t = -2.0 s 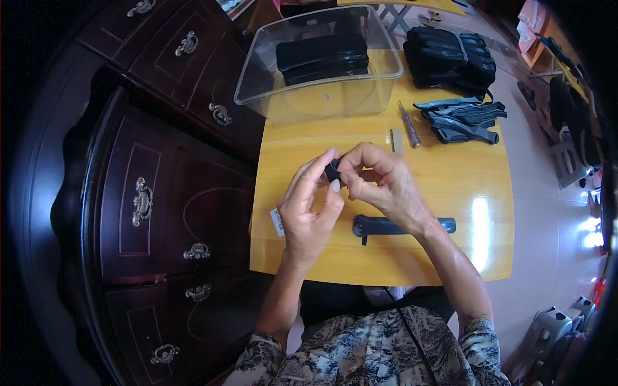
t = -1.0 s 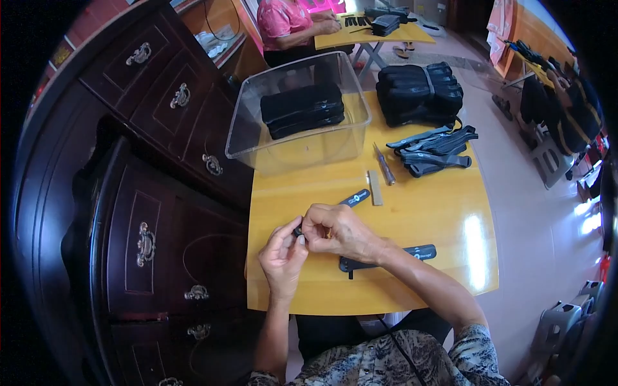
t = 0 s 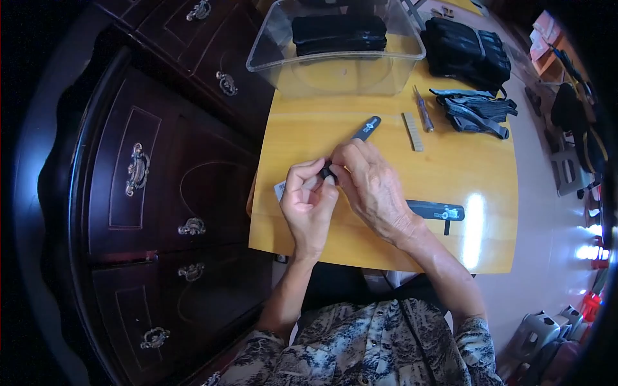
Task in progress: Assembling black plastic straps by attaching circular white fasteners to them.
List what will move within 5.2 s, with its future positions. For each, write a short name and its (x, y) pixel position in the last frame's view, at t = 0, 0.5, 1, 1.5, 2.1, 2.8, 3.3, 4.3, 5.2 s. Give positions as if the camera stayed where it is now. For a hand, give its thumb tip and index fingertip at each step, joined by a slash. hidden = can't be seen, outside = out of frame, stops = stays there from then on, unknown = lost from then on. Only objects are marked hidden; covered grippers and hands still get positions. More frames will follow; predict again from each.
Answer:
small stack of black straps stuck together: (355, 141) (354, 146) (358, 141) (359, 146) (395, 212) (336, 141) stops
single black strap with white logo: hidden hidden hidden (347, 167) (471, 114) (524, 254) (482, 255) (398, 252) (407, 224)
left hand: (335, 181)/(325, 161) (322, 188)/(317, 177) (341, 193)/(331, 182) (346, 184)/(359, 189) (354, 262)/(364, 264) (322, 172)/(324, 173) (404, 290)/(402, 265) (361, 244)/(363, 235) (358, 219)/(358, 214)
right hand: (338, 172)/(342, 165) (338, 181)/(335, 167) (347, 166)/(345, 158) (349, 169)/(349, 165) (512, 64)/(498, 65) (581, 232)/(561, 243) (402, 267)/(409, 241) (427, 261)/(427, 260) (461, 229)/(462, 233)

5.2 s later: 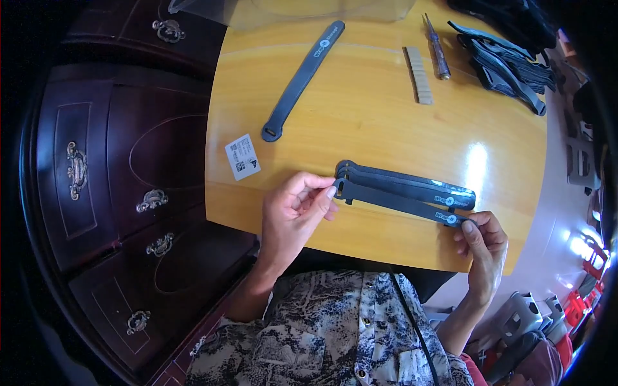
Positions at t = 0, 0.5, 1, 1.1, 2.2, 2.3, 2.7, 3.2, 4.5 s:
single black strap with white logo: (398, 204) (401, 201) (402, 202) (403, 201) (402, 202) (402, 202) (402, 200) (406, 201) (354, 243)
right hand: (468, 220)/(467, 224) (475, 218)/(476, 229) (476, 217)/(476, 228) (477, 217)/(476, 229) (478, 217)/(473, 225) (479, 217)/(474, 225) (477, 214)/(475, 221) (474, 231)/(474, 238) (342, 283)/(350, 281)

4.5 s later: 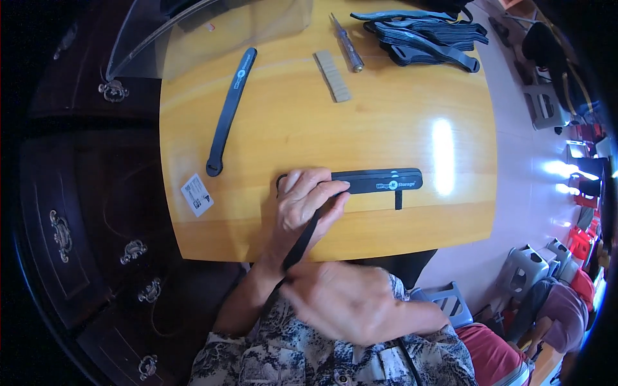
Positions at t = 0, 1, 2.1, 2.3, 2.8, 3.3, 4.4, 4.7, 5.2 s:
single black strap with white logo: (300, 248) (208, 309) (346, 232) (343, 222) (350, 202) (351, 198) stops
left hand: (341, 195)/(343, 187) (328, 196)/(324, 189) (280, 238)/(290, 223) (277, 226)/(282, 221) (280, 208)/(282, 208) stops
right hand: (300, 287)/(304, 283) (232, 377)/(224, 370) (432, 222)/(432, 227) (430, 215)/(427, 218) (432, 199)/(429, 202) (433, 193)/(429, 197) (436, 188)/(433, 193) stops

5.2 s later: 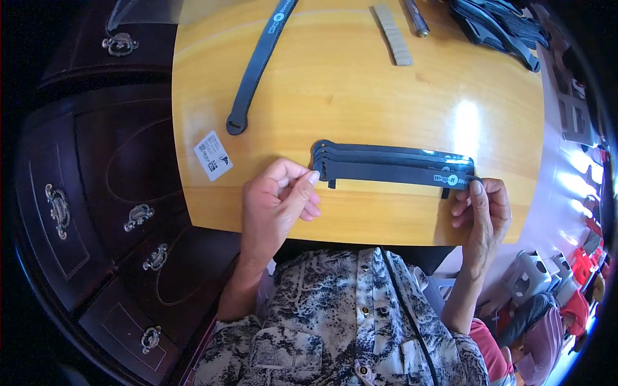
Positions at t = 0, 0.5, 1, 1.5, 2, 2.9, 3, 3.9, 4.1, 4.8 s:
single black strap with white logo: (394, 175) (392, 174) (395, 174) (410, 176) (413, 174) (417, 172) (416, 172) (403, 176) (405, 192) (405, 192)
left hand: (314, 175)/(311, 182) (316, 174)/(312, 184) (318, 173)/(313, 184) (311, 173)/(304, 184) (309, 174)/(303, 185) (309, 174)/(302, 186) (309, 175)/(301, 186) (310, 168)/(306, 178) (286, 170)/(283, 170) (378, 196)/(389, 138)
right hand: (478, 183)/(474, 189) (478, 182)/(473, 188) (476, 181)/(473, 186) (466, 189)/(468, 193) (464, 185)/(470, 193) (462, 184)/(467, 192) (461, 183)/(466, 192) (476, 176)/(476, 176) (486, 193)/(484, 191) (429, 135)/(410, 163)

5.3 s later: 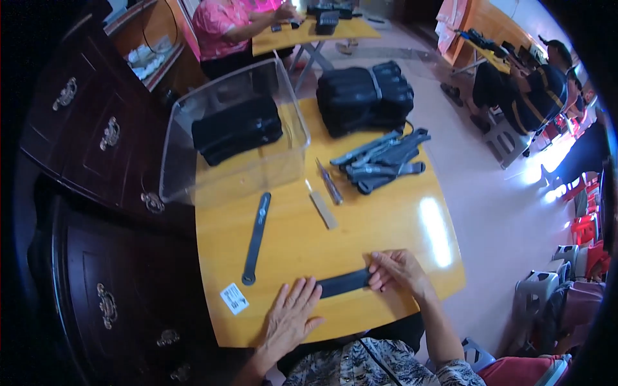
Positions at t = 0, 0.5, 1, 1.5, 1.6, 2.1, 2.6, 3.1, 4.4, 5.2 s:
small stack of black straps stuck together: (256, 238) (256, 238) (256, 238) (256, 238) (256, 238) (254, 238) (276, 268) (270, 281) (268, 277) (269, 269)
left hand: (324, 321)/(317, 288) (315, 322)/(305, 290) (315, 320)/(304, 288) (304, 313)/(295, 286) (267, 299)/(257, 282) (261, 279)/(243, 265) (272, 305)/(255, 285) (283, 314)/(260, 297) (288, 306)/(273, 288) (276, 307)/(268, 301)
right hand: (377, 252)/(374, 271) (387, 245)/(384, 265) (389, 245)/(389, 267) (381, 257)/(390, 263) (349, 276)/(363, 276) (304, 295)/(312, 292) (283, 301)/(281, 294) (286, 314)/(283, 307) (293, 305)/(292, 298) (285, 304)/(281, 296)

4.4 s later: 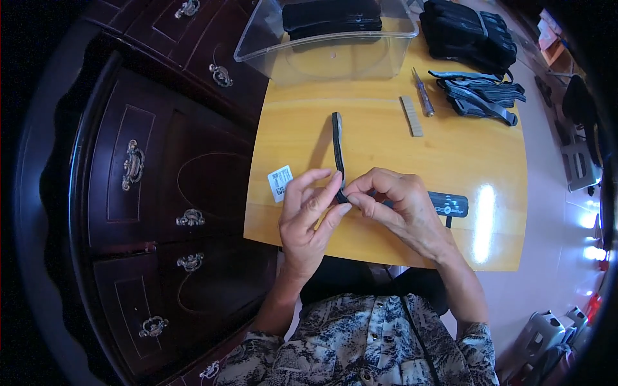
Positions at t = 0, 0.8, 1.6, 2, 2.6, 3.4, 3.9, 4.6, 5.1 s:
small stack of black straps stuck together: (338, 156) (341, 149) (339, 147) (334, 144) (339, 151) (346, 149) (334, 150) (353, 153) (334, 155)
left hand: (345, 206)/(339, 174) (329, 203)/(324, 193) (327, 197)/(321, 189) (331, 196)/(326, 188) (333, 201)/(324, 186) (327, 195)/(321, 185) (332, 205)/(325, 187) (324, 198)/(320, 190) (308, 199)/(310, 195)
right hand: (355, 202)/(354, 195) (344, 199)/(342, 190) (336, 195)/(340, 189) (340, 196)/(350, 187) (345, 198)/(352, 197) (331, 200)/(342, 196) (335, 200)/(343, 199) (337, 202)/(349, 203) (336, 215)/(344, 213)

